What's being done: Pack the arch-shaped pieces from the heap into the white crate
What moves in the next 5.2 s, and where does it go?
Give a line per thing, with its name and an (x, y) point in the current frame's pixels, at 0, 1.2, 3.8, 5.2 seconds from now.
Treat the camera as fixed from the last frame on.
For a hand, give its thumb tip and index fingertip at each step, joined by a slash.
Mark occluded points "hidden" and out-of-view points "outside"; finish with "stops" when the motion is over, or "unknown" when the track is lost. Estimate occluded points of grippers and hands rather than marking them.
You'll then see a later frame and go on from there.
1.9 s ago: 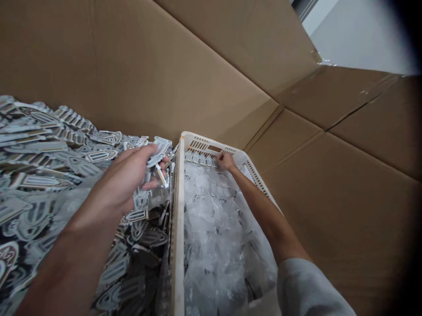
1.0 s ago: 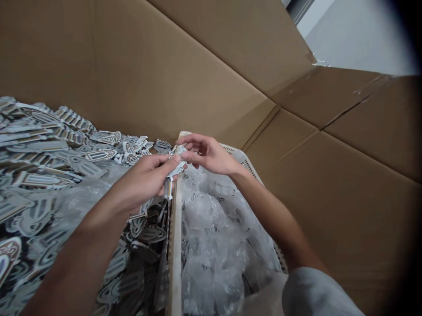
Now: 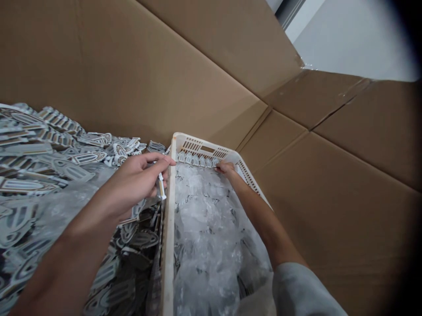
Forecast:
small bunch of arch-shaped pieces: (161, 183) (144, 188) (146, 191) (227, 162)
grey arch-shaped piece: hidden (160, 168) hidden (220, 165)
left hand: (176, 160)/(176, 166) (160, 166)/(165, 150) (162, 155)/(167, 156) (130, 143)/(135, 143)
right hand: (216, 161)/(217, 163) (161, 170)/(161, 174) unknown

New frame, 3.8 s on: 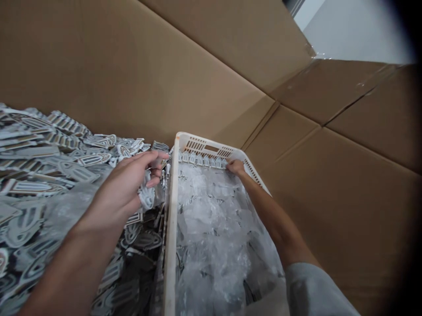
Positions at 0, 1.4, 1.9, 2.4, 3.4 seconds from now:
small bunch of arch-shaped pieces: (146, 192) (232, 161) (230, 165) hidden hidden
left hand: (162, 155)/(168, 157) (131, 144)/(135, 143) (136, 147)/(140, 150) (130, 204)/(133, 187) (74, 167)/(78, 172)

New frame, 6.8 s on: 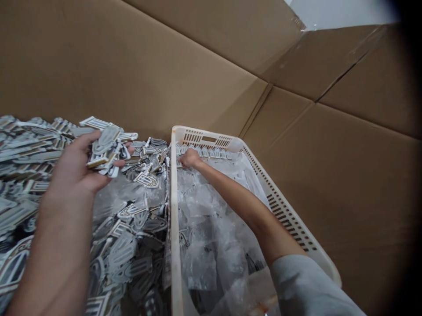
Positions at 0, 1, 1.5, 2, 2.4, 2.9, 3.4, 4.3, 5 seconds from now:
large bunch of arch-shaped pieces: (107, 149) (112, 151) (114, 152) (119, 155) (122, 157) (126, 160) (128, 163) (128, 161) (135, 169)
grey arch-shaped piece: hidden (116, 146) (185, 147) (191, 160) (188, 161) hidden hidden (189, 161) hidden
grey arch-shaped piece: (96, 124) (106, 123) (111, 123) (117, 124) (123, 125) (131, 128) (190, 132) (196, 160) (191, 160)
grey arch-shaped piece: hidden hidden (91, 130) (99, 130) (105, 132) (114, 134) (120, 135) (121, 134) (139, 141)
right hand: (178, 161)/(182, 164) (120, 152)/(119, 143) (187, 147)/(188, 146) (189, 161)/(190, 163) (185, 157)/(188, 160) (139, 146)/(132, 129) (189, 121)/(190, 128) (193, 162)/(196, 162) (144, 143)/(157, 145)

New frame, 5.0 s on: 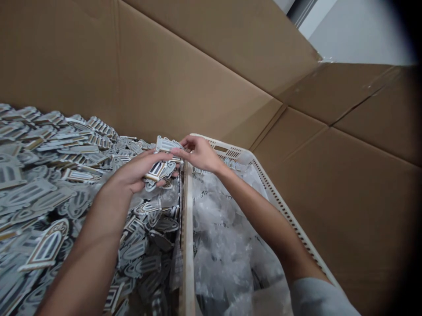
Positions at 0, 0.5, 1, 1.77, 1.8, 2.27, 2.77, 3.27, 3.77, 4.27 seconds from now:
large bunch of arch-shaped pieces: (161, 169) (157, 166) (161, 166) (164, 166) (165, 166) (167, 168) (167, 169) (171, 172) (176, 185) (173, 173)
grey arch-shaped piece: (169, 145) (214, 160) hidden hidden hidden (208, 170) (208, 170) (208, 170) hidden hidden
grey arch-shaped piece: hidden (171, 154) (174, 155) (178, 151) (179, 151) (224, 166) (220, 172) stops
grey arch-shaped piece: hidden (160, 142) (165, 143) (165, 146) (166, 146) (167, 145) (167, 146) (174, 152) (186, 165) (230, 168)
left hand: (178, 157)/(179, 156) (177, 155)/(176, 153) (180, 154)/(181, 153) (183, 147)/(182, 155) (184, 148)/(183, 155) (184, 154)/(183, 152) (186, 156)/(183, 153) (190, 163)/(190, 158) (198, 178)/(195, 173) (190, 160)/(188, 156)
right hand: (172, 146)/(180, 149) (214, 157)/(218, 161) unknown

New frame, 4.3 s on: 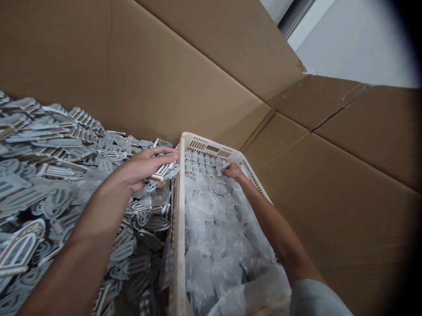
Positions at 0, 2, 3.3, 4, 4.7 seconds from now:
grey arch-shaped piece: hidden hidden (218, 156) (230, 173) hidden
left hand: (184, 158)/(181, 154) (172, 157)/(171, 144) (177, 157)/(168, 143) (181, 159)/(175, 154) (185, 157)/(177, 152)
right hand: (222, 171)/(223, 173) (228, 170)/(227, 173) (218, 157)/(217, 154) (229, 173)/(230, 172) (205, 161)/(204, 164)

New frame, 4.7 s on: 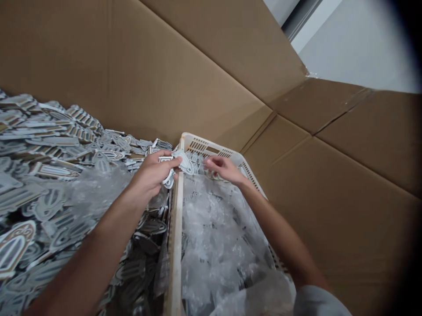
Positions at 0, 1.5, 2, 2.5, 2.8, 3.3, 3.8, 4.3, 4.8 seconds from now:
large bunch of arch-shaped pieces: (169, 171) (172, 168) (179, 171) (186, 179) (175, 171) (165, 155) (178, 162) (187, 169) (194, 179)
grey arch-shaped piece: (184, 162) (231, 176) hidden hidden hidden hidden hidden hidden hidden
grey arch-shaped piece: hidden (172, 165) (181, 163) (188, 168) (210, 151) (185, 179) stops
left hand: (185, 159)/(177, 154) (172, 171)/(174, 154) (180, 174)/(190, 160) (186, 180)/(191, 167) (180, 176)/(186, 159) (169, 163)/(173, 155) (179, 167)/(181, 158) (190, 164)/(184, 158) (159, 142)/(156, 146)
right hand: (205, 164)/(204, 167) (232, 178)/(234, 176) (202, 156)/(198, 151) (191, 175)/(183, 165) (210, 153)/(207, 159) (187, 181)/(186, 178) (187, 171)/(188, 172) (187, 166)/(184, 167) (194, 178)/(197, 180)

